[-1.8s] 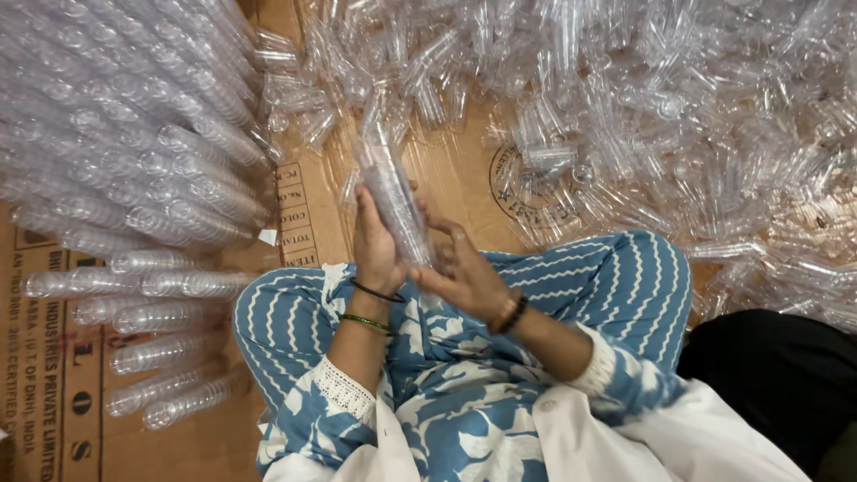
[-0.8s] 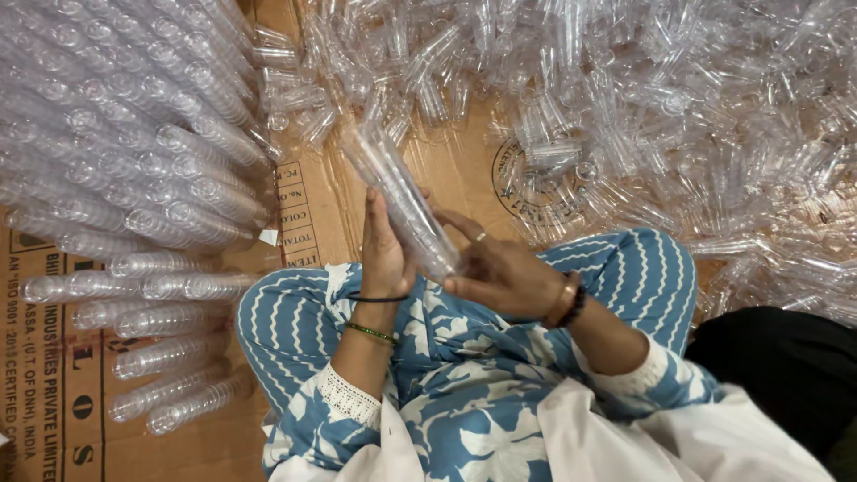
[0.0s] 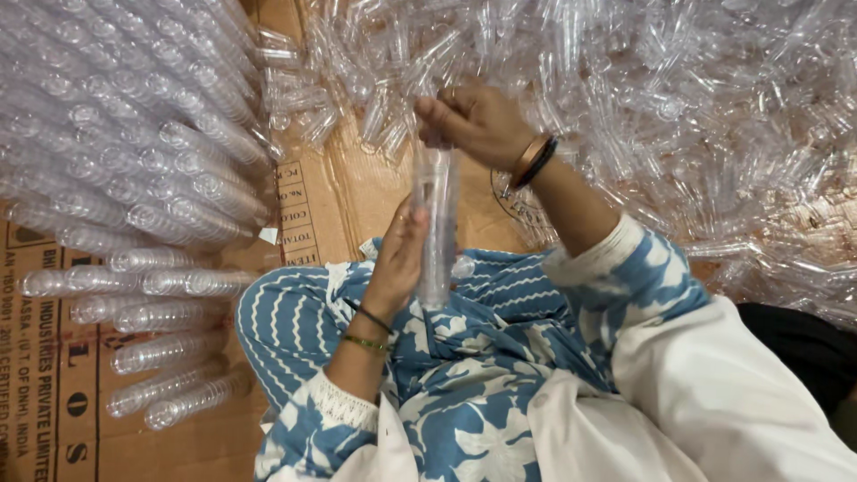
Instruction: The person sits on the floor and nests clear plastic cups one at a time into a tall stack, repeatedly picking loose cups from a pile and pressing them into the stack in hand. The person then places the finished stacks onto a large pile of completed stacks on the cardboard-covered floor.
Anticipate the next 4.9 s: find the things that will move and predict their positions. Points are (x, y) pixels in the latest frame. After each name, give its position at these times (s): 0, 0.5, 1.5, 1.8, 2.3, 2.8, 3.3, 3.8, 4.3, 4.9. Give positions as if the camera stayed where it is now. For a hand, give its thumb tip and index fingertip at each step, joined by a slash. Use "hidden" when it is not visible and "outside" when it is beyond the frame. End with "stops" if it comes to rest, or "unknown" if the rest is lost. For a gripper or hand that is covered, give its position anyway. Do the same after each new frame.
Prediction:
stack of clear plastic cups: (434, 228) (358, 168) (358, 221) (413, 250) (351, 246) (376, 287) (271, 443) (199, 407) (198, 396) (148, 344)
stack of clear plastic cups: (191, 402) (191, 402) (191, 402) (191, 402) (191, 402) (191, 402) (191, 402) (191, 402) (191, 402) (123, 317)
stack of clear plastic cups: (201, 283) (201, 283) (201, 283) (201, 283) (201, 283) (201, 283) (201, 283) (201, 283) (207, 285) (177, 279)
bunch of clear cup stacks: (141, 316) (141, 316) (141, 316) (141, 316) (141, 316) (141, 316) (141, 316) (141, 316) (141, 316) (118, 270)
clear plastic cup: hidden (451, 133) (451, 133) (451, 133) (451, 133) (414, 200) hidden hidden hidden hidden
left hand: (415, 212)/(430, 188) (335, 179)/(361, 161) (328, 213)/(382, 191) (400, 234)/(421, 220) (329, 227)/(362, 209) (362, 250)/(403, 248) (264, 399)/(271, 358) (207, 378)/(221, 356) (286, 344)/(227, 374) (244, 308)/(161, 340)
right hand: (423, 107)/(434, 134) (422, 271)/(422, 217) (443, 282)/(437, 259) (433, 182)/(417, 170) (486, 142)/(490, 141) (433, 169)/(415, 197) (309, 339)/(297, 323) (293, 247)/(292, 223) (283, 289)/(258, 258) (256, 300)/(246, 272)

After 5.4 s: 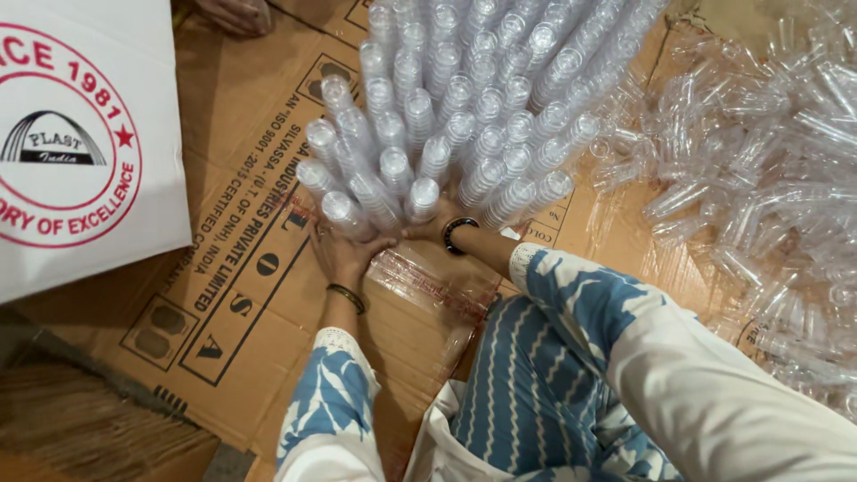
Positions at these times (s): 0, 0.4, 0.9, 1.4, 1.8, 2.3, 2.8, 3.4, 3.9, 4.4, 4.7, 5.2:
stack of clear plastic cups: (345, 217) (339, 209) (344, 199) (344, 208) stops
stack of clear plastic cups: (378, 204) (371, 193) (405, 267) (405, 267) (408, 275) (389, 202) (390, 215) stops
stack of clear plastic cups: (345, 110) (341, 120) (346, 128) (346, 128) (346, 128) (346, 128) (346, 128) (349, 144) (350, 167) (310, 134) stops
stack of clear plastic cups: hidden hidden hidden (294, 109) (294, 109) (294, 109) (294, 109) (294, 109) (294, 109) (294, 109) (314, 114) (324, 96)
left hand: (404, 241)/(336, 195) (401, 242)/(359, 209) (383, 219)/(310, 195) (358, 264)/(328, 236) (437, 314)/(410, 294) (381, 219)/(371, 212) (318, 77)/(313, 57) (349, 138)/(336, 108) (353, 150)/(334, 130) (268, 164)/(257, 167) (320, 89)/(279, 100) (316, 99)/(313, 82)
right hand: (394, 236)/(402, 197) (392, 235)/(403, 199) (401, 237)/(422, 216) (417, 251)/(412, 233) (407, 238)/(377, 213) (396, 242)/(400, 234) (424, 301)/(432, 293) (427, 302)/(431, 292) (434, 298)/(438, 278) (440, 272)/(451, 238) (454, 273)/(466, 249) (451, 280)/(461, 249)

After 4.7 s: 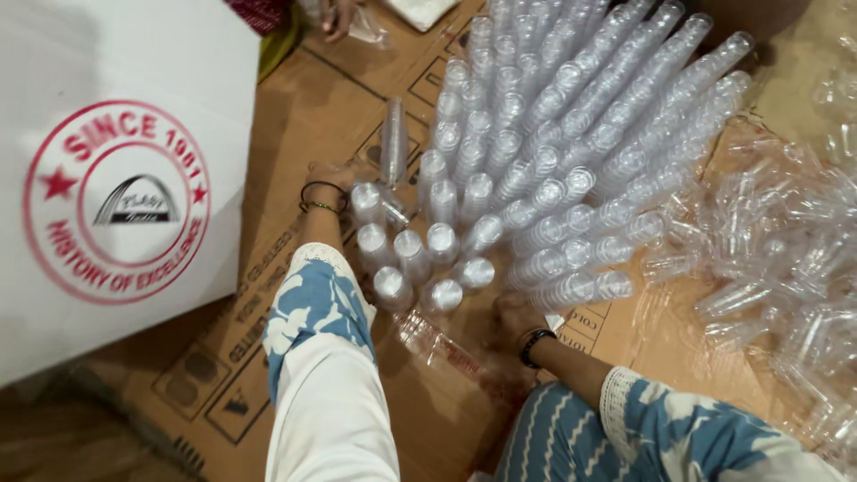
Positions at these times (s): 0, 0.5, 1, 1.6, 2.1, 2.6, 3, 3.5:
stack of clear plastic cups: (392, 289) (392, 289) (392, 289) (392, 289) (395, 290) (409, 266) (403, 254) (392, 241)
stack of clear plastic cups: (443, 296) (443, 296) (443, 296) (443, 296) (440, 296) (438, 292) (434, 280) (419, 265)
stack of clear plastic cups: (474, 274) (474, 274) (474, 274) (474, 274) (474, 274) (466, 278) (464, 272) (451, 255)
stack of clear plastic cups: (386, 201) (405, 196) (425, 204) stops
bunch of clear cup stacks: (441, 221) (441, 221) (441, 221) (441, 221) (441, 221) (433, 221) (433, 216) (424, 205)
bunch of clear cup stacks: (569, 272) (569, 272) (569, 272) (558, 280) (548, 283) (506, 275) (508, 267) (490, 260)
left hand: (381, 158)/(340, 162) (380, 173)/(379, 155) (363, 166)/(362, 139) (466, 325)/(371, 298) (466, 303)/(361, 293) (475, 299)/(375, 265) (467, 294)/(368, 257) (456, 284)/(401, 243)
right hand: (486, 343)/(501, 318) (483, 350)/(495, 317) (476, 332)/(488, 313) (518, 320)/(546, 285) (493, 319)/(505, 301) (479, 306)/(512, 267) (481, 312)/(480, 279) (467, 301)/(492, 254)

